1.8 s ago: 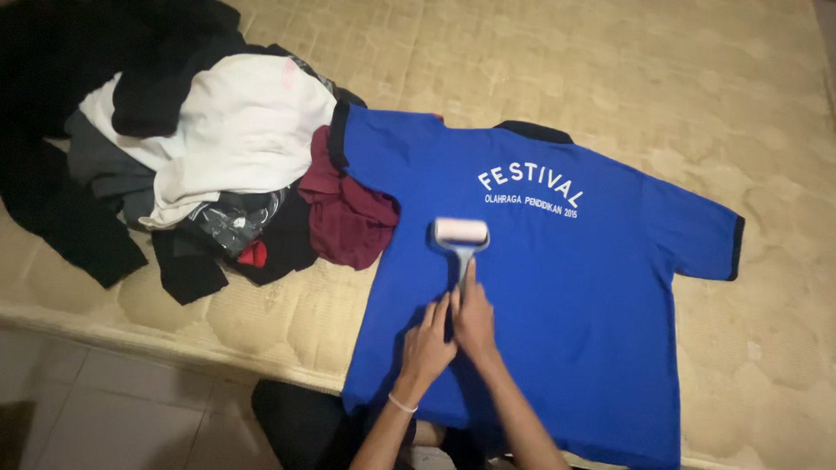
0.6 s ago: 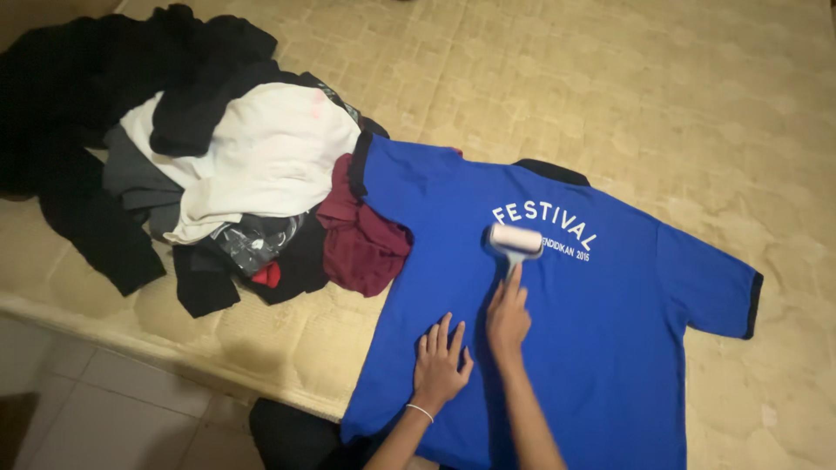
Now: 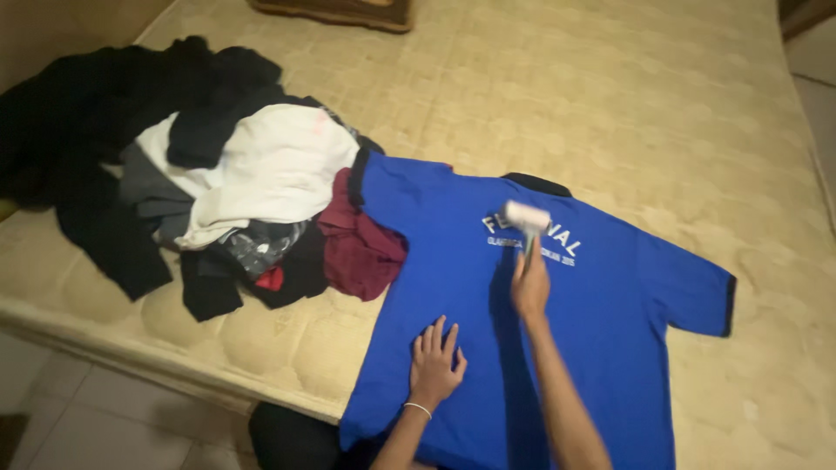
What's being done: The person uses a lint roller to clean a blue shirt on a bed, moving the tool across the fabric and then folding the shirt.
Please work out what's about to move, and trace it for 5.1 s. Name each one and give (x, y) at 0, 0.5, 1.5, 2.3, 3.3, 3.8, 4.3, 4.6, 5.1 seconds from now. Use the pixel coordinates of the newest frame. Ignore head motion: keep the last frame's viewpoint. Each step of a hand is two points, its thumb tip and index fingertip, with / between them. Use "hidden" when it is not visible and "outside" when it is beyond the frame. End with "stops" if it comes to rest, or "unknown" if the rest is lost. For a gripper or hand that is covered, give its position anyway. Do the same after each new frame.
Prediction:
lint roller: (529, 228) (531, 353) (552, 352) (581, 225) (584, 313) (606, 261) (581, 425) (599, 366) (623, 243)
left hand: (459, 351)/(452, 323) (485, 358)/(478, 327) (486, 358)/(485, 327) (482, 355)/(482, 325) (483, 360)/(483, 330) (481, 355)/(481, 327) (490, 354)/(486, 330) (549, 390)/(554, 359) (537, 388)/(546, 358)
right hand: (520, 255)/(538, 236) (515, 397)/(537, 372) (538, 395)/(558, 370) (568, 243)/(580, 226) (556, 340)/(581, 323) (588, 286)/(609, 266) (562, 446)/(591, 428) (574, 400)/(600, 380) (603, 266)/(624, 246)

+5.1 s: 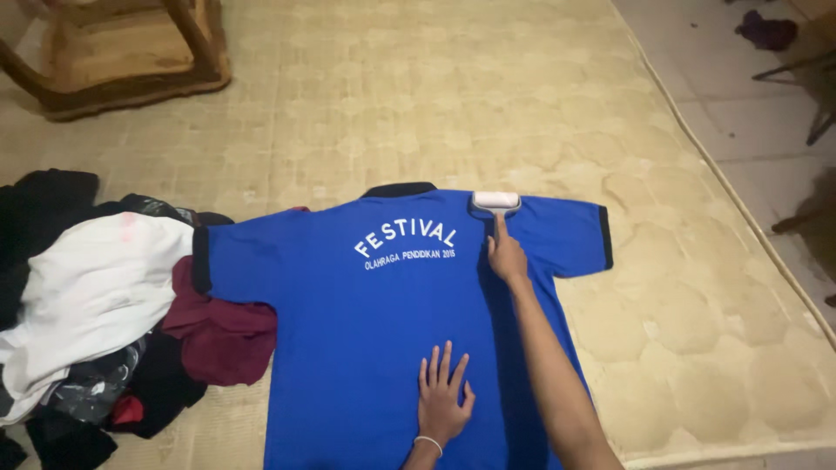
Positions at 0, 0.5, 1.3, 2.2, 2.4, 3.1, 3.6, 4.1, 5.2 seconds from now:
lint roller: (498, 210) (532, 404) (527, 333) (530, 301) (549, 385) (545, 288) (560, 442) (543, 300) (544, 319)
left hand: (466, 386)/(463, 354) (462, 386)/(462, 353) (460, 379)/(458, 350) (459, 418)/(455, 385) (465, 424)/(461, 390) (468, 427)/(463, 393) (464, 427)/(459, 393) (465, 432)/(459, 396) (455, 424)/(457, 397)
right hand: (490, 238)/(500, 212) (526, 452)/(537, 419) (520, 375)/(532, 346) (525, 336)/(534, 306) (549, 440)/(560, 402) (542, 321)/(551, 290) outside/(570, 454) (541, 335)/(550, 302) (545, 359)/(552, 326)

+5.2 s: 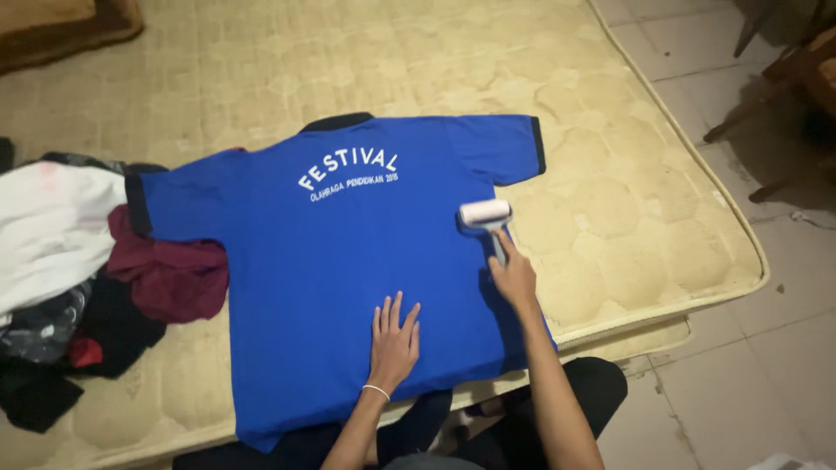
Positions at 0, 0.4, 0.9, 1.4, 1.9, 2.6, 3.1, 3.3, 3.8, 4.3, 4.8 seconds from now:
lint roller: (489, 223) (536, 360) (509, 303) (474, 165) (447, 147) (424, 173) (400, 109) (388, 125) (341, 122) (316, 138) (555, 182)
left hand: (416, 327)/(416, 304) (478, 283)/(480, 258) (513, 378)/(515, 366) (313, 290)/(293, 270) (315, 293)/(293, 271) (316, 296)/(294, 275) stops
right hand: (492, 259)/(496, 229) (537, 403)/(547, 373) (521, 349)/(524, 314) (478, 181)/(481, 162) (456, 166)/(458, 147) (434, 163)/(442, 174) (414, 122)/(413, 105) (407, 122)/(405, 124) (360, 122)/(360, 114) (332, 161)/(328, 137) (538, 200)/(566, 181)

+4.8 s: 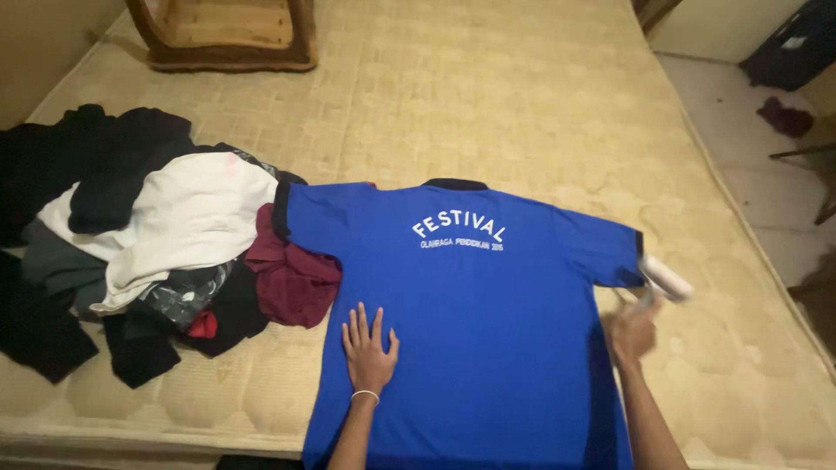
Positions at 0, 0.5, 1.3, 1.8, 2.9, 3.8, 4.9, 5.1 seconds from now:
lint roller: (657, 287) (701, 316) stops
blue polo shirt: (462, 316) (462, 316) (462, 316) (462, 316) (426, 306) (444, 302) (443, 319) (443, 321)
left hand: (390, 331)/(376, 307) (388, 334)/(374, 309) (353, 377)/(336, 353) (465, 324)/(462, 303) (591, 241)/(584, 236) (506, 170)/(507, 171) (525, 451)/(521, 422) (514, 461)/(517, 453)
right hand: (630, 300)/(664, 289) (544, 343)/(563, 317) (582, 376)/(601, 358) (603, 386)/(614, 384) (582, 420)/(592, 430) (542, 406)/(553, 409) (539, 467)/(562, 447) outside/(563, 469)

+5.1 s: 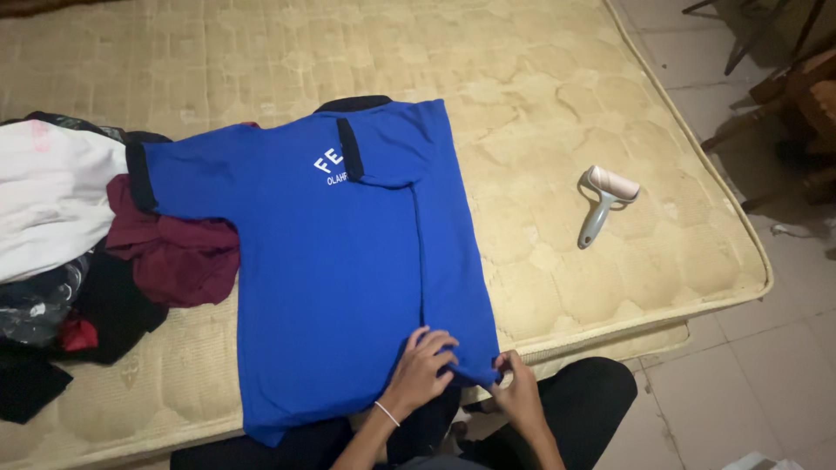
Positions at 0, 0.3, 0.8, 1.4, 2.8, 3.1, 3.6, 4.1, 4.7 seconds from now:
lint roller: (607, 198) (607, 198) (607, 198) (607, 198) (607, 198) (607, 198) (607, 198) (607, 198) (477, 185)
blue polo shirt: (359, 258) (358, 260) (358, 262) (362, 263) (351, 257) (352, 264) (346, 241) (356, 252) (356, 252)
left hand: (449, 373)/(450, 365) (442, 388)/(449, 382) (451, 407)/(459, 391) (436, 413)/(446, 402) (349, 218)/(335, 197) (348, 183)/(338, 169) (369, 165)/(357, 140) (354, 193)/(325, 170) (344, 259)/(338, 236)
right hand: (486, 386)/(495, 367) (480, 390)/(494, 369) (483, 406)/(492, 389) (498, 421)/(494, 405) (479, 304)/(489, 288) (490, 271)/(493, 264) (488, 264)/(491, 264) (537, 238)/(579, 227) (484, 222)/(489, 192)

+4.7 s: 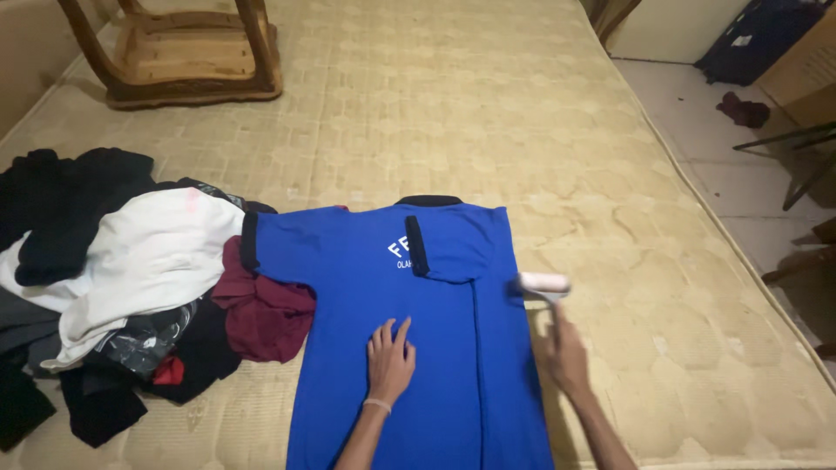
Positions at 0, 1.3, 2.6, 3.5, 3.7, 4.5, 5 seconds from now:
lint roller: (549, 295) (513, 234) (514, 368) (528, 455) (525, 441) outside (511, 429)
left hand: (408, 343)/(406, 319) (435, 259)/(421, 243) (486, 435)/(469, 397) (476, 436)/(478, 416) (481, 440)/(481, 420) outside/(481, 410) outside/(474, 410)
right hand: (550, 332)/(558, 303) (513, 259)/(522, 238) (510, 412)/(523, 384) outside outside/(539, 463) outside outside/(528, 450)

